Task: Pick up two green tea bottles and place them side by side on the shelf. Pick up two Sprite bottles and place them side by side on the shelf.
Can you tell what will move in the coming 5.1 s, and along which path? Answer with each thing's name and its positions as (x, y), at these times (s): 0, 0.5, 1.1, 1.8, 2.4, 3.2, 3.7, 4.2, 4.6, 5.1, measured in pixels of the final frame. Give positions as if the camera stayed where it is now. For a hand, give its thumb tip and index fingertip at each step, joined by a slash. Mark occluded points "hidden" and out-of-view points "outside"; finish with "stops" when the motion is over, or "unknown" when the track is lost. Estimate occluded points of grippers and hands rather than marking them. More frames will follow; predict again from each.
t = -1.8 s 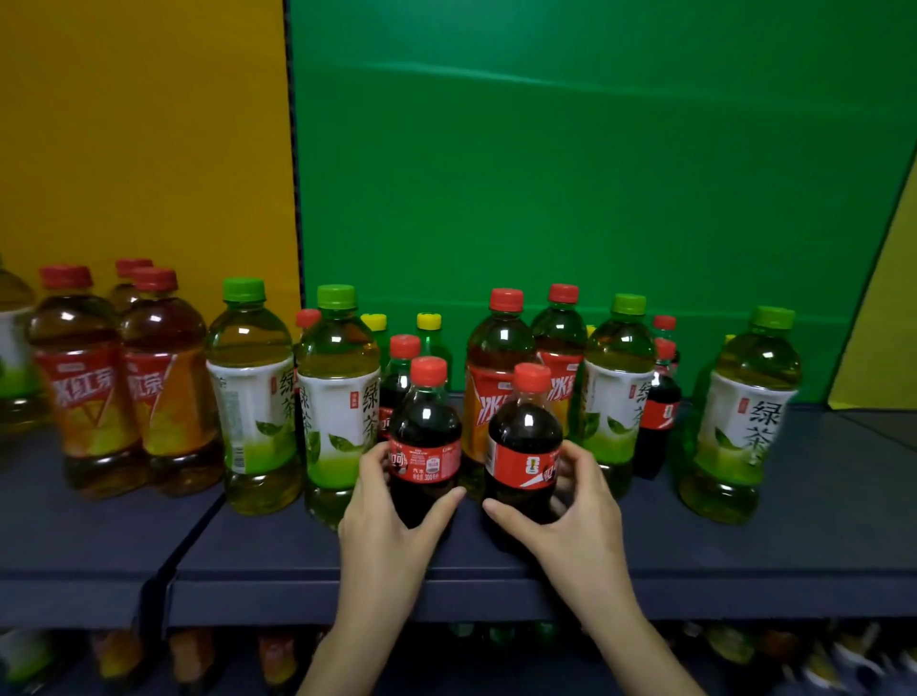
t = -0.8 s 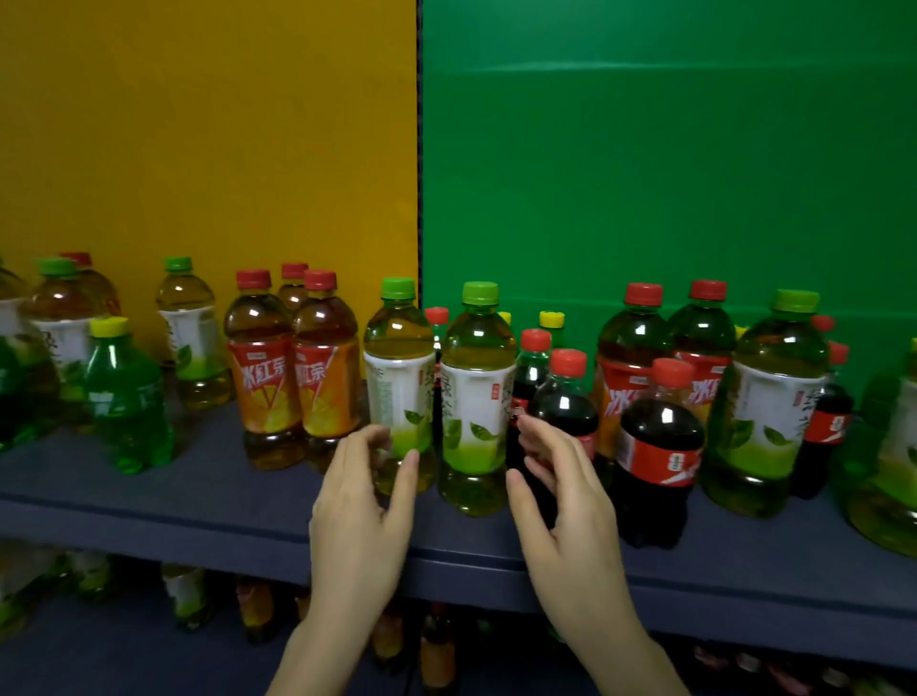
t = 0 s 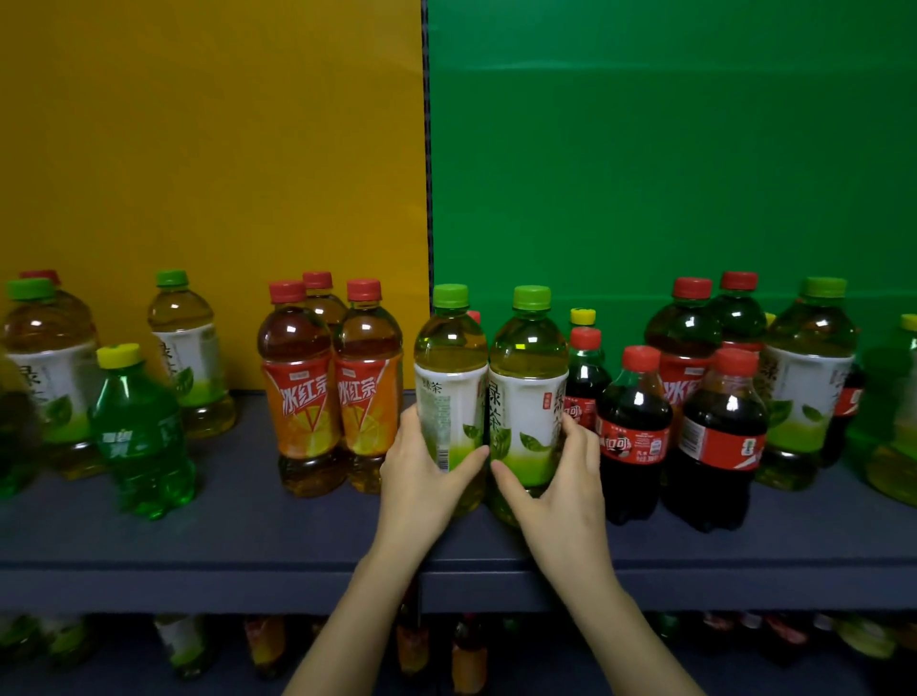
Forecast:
green tea bottle with white label: (450, 397) (412, 428) outside outside outside outside stops
green tea bottle with white label: (527, 405) (520, 424) (148, 508) outside outside outside outside stops
left hand: (487, 448)/(442, 404) (456, 481)/(413, 429) outside outside outside outside outside outside outside outside
right hand: (490, 462)/(550, 402) (462, 485)/(510, 419) (27, 637)/(153, 497) outside outside outside outside outside outside outside

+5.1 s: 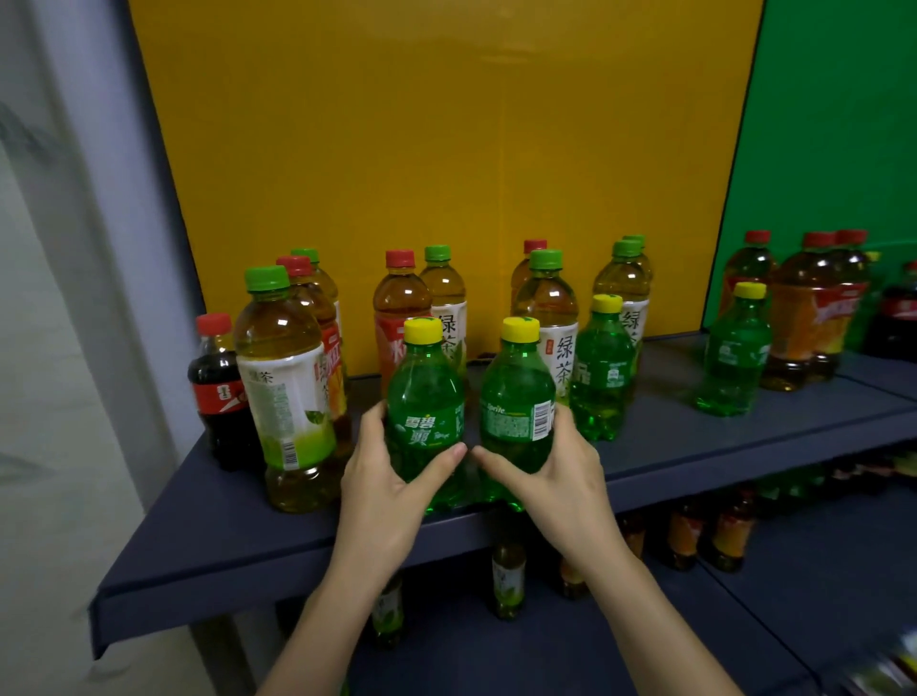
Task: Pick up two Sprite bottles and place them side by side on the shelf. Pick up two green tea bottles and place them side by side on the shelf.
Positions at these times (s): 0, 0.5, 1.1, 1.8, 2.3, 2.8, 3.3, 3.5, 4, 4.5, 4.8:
small green Sprite bottle with yellow cap: (426, 416) (745, 408) outside outside outside outside outside outside outside stops
small green Sprite bottle with yellow cap: (517, 413) (912, 435) outside outside outside outside outside outside outside stops
left hand: (466, 454)/(418, 395) (806, 449)/(716, 385) outside outside outside outside outside outside outside outside outside
right hand: (472, 449)/(514, 403) (852, 471)/(893, 431) outside outside outside outside outside outside outside outside outside

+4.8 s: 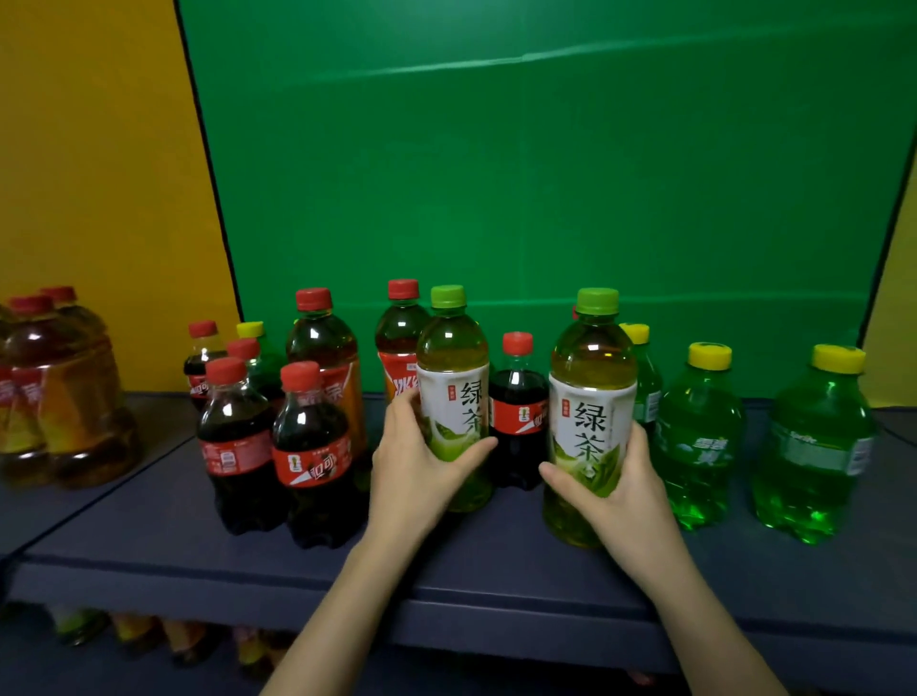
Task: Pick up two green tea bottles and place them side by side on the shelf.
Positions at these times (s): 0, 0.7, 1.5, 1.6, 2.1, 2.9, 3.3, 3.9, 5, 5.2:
green tea bottle with white label: (454, 399) (433, 434) outside outside outside outside outside outside outside outside
green tea bottle with white label: (589, 418) (597, 436) (18, 588) outside outside outside outside outside outside outside
left hand: (496, 443)/(431, 384) (476, 477)/(423, 430) outside outside outside outside outside outside outside outside
right hand: (540, 470)/(590, 406) (564, 483)/(574, 443) outside/(25, 592) outside outside outside outside outside outside outside

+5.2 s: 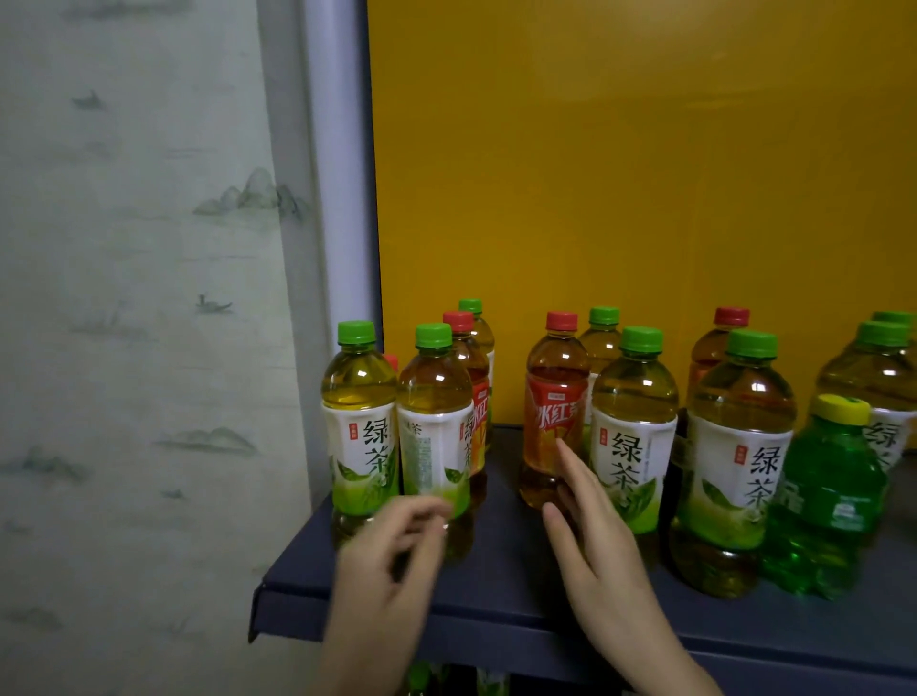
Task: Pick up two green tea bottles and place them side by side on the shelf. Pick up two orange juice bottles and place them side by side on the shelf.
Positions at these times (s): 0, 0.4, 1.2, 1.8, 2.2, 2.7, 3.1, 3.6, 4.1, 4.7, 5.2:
orange drink bottle with red cap: (473, 402) (473, 402) (473, 402) (471, 402) (482, 396) (506, 292) (560, 226) outside outside outside outside
orange drink bottle with red cap: (555, 409) (555, 409) (548, 415) (557, 416) (556, 415) (566, 392) (652, 385) outside hidden outside outside
left hand: (458, 522)/(468, 505) (524, 510)/(488, 440) (446, 270)/(424, 253) (465, 380)/(464, 373) (482, 378)/(487, 368) (528, 256)/(525, 230) (592, 148)/(587, 125) outside unknown
right hand: (540, 501)/(552, 431) (531, 449)/(584, 385) (505, 427)/(569, 388) (513, 433)/(572, 385) (512, 430)/(570, 381) (517, 414)/(584, 352) (575, 407)/(680, 326) outside unknown

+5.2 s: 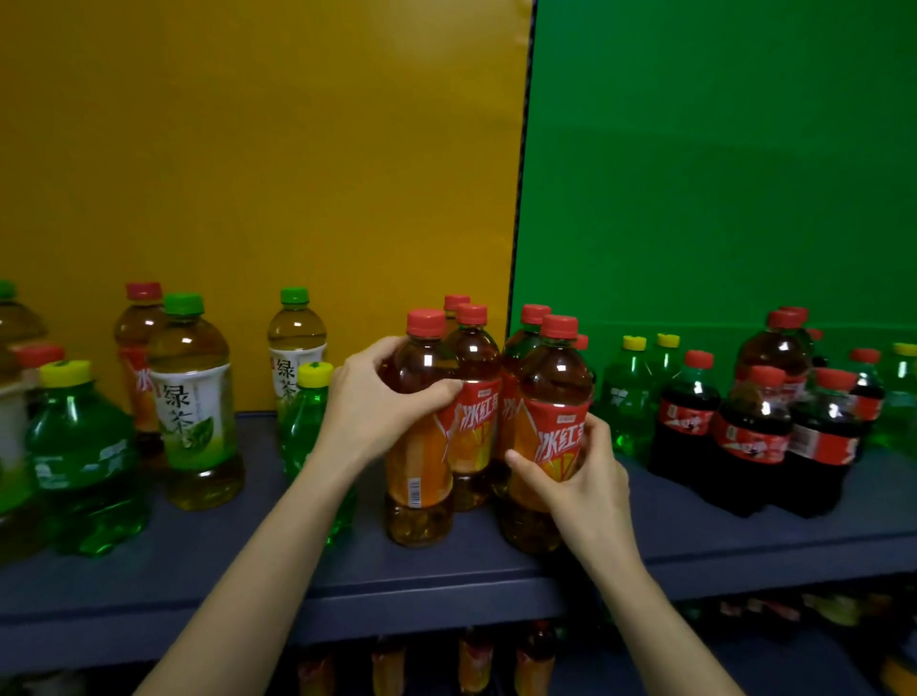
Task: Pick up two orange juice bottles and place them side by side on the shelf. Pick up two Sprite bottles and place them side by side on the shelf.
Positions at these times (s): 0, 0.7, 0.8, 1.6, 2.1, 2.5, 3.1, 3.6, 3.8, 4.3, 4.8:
orange drink bottle with red cap: (421, 428) (444, 407) stops
small green Sprite bottle with yellow cap: (83, 458) (83, 458) (83, 458) (105, 454) (176, 472) (474, 515) outside outside outside outside outside
small green Sprite bottle with yellow cap: (311, 445) (311, 445) (311, 445) (323, 453) (340, 485) (721, 582) outside outside outside outside outside
left hand: (466, 381)/(438, 343) (354, 474)/(344, 450) (264, 491)/(258, 481) (157, 481)/(85, 440) (223, 509)/(186, 456) (536, 587)/(481, 502) outside outside outside outside outside
right hand: (503, 455)/(561, 406) (497, 484)/(530, 414) (441, 493)/(462, 430) (265, 488)/(343, 429) (265, 522)/(352, 450) (660, 611)/(704, 553) outside outside outside outside outside

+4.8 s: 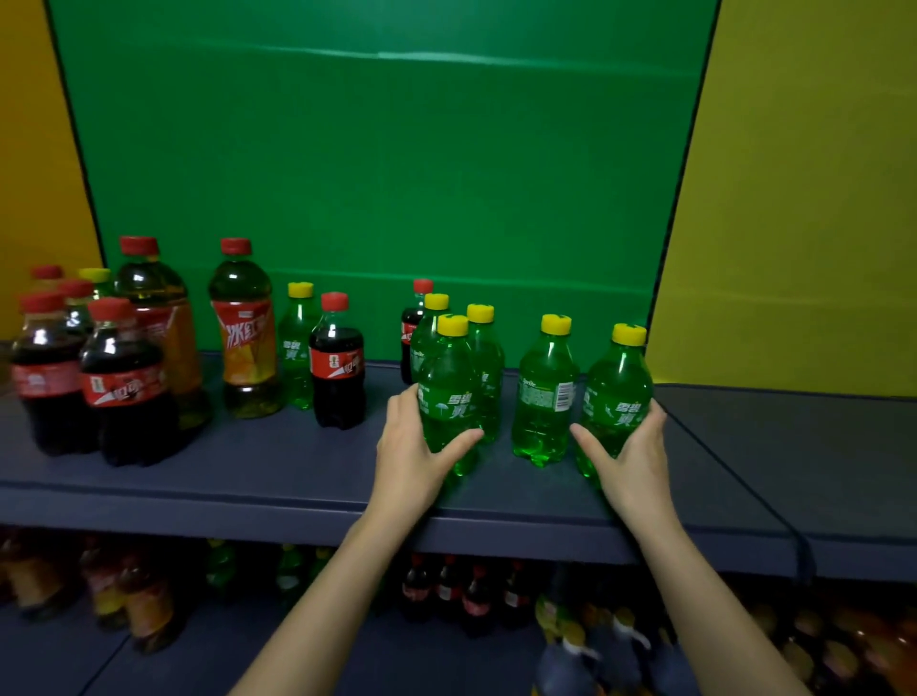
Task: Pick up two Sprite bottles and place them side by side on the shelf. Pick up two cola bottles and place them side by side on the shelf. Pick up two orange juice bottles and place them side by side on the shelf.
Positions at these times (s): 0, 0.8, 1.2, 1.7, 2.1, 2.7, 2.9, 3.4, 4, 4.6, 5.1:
small cola bottle with red cap: (337, 360) (337, 360) (334, 358) (326, 357) (311, 359) (217, 377) (120, 396) outside outside outside outside
small cola bottle with red cap: (415, 330) (415, 330) (415, 330) (417, 332) (408, 344) (351, 356) (296, 359) (220, 382) (210, 384) stops
left hand: (480, 430)/(434, 387) (357, 383)/(312, 343) (355, 379)/(320, 352) (345, 381)/(313, 343) (336, 382)/(299, 343) (250, 413)/(221, 361) (161, 442)/(128, 380) outside outside (143, 278)/(135, 235) (158, 316)/(178, 299)
right hand: (571, 423)/(639, 390) (392, 399)/(374, 372) (376, 349)/(402, 324) (387, 350)/(446, 336) (376, 363)/(423, 355) (304, 385)/(344, 364) (249, 397)/(286, 371) (157, 411)/(226, 375) (155, 425)/(215, 369) (220, 294)/(262, 266) (192, 312)/(239, 272)

